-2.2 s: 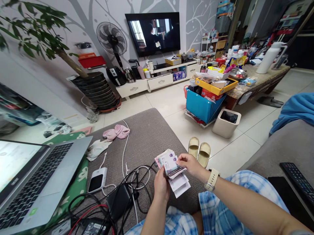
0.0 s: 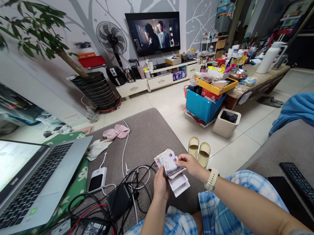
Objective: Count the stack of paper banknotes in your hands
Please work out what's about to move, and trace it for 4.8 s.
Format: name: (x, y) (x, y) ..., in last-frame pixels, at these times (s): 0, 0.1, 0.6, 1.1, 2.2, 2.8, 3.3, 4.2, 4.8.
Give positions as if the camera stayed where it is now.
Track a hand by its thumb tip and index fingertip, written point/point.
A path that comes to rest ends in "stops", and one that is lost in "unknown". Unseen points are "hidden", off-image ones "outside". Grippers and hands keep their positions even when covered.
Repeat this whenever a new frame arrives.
right hand: (175, 163)/(179, 165) (175, 163)/(179, 165) (175, 160)/(179, 166) (177, 156)/(177, 165) (176, 159)/(177, 166) (176, 159)/(177, 166) (174, 164)/(180, 162) stops

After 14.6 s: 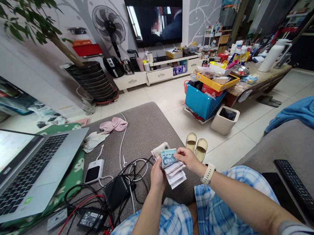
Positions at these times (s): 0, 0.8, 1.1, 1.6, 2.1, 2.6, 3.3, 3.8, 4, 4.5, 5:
stack of paper banknotes: (169, 164) (171, 162) (172, 163) (173, 171) (172, 170) stops
left hand: (163, 157)/(165, 155) (168, 158)/(168, 154) (170, 160)/(169, 155) (169, 167)/(168, 163) (164, 164)/(167, 162) (168, 164)/(168, 161) (165, 163)/(168, 162) stops
right hand: (173, 155)/(177, 157) (176, 150)/(182, 158) (176, 153)/(180, 152) (176, 162)/(181, 163) (175, 161)/(179, 163) (174, 163)/(179, 161) (176, 159)/(179, 160) stops

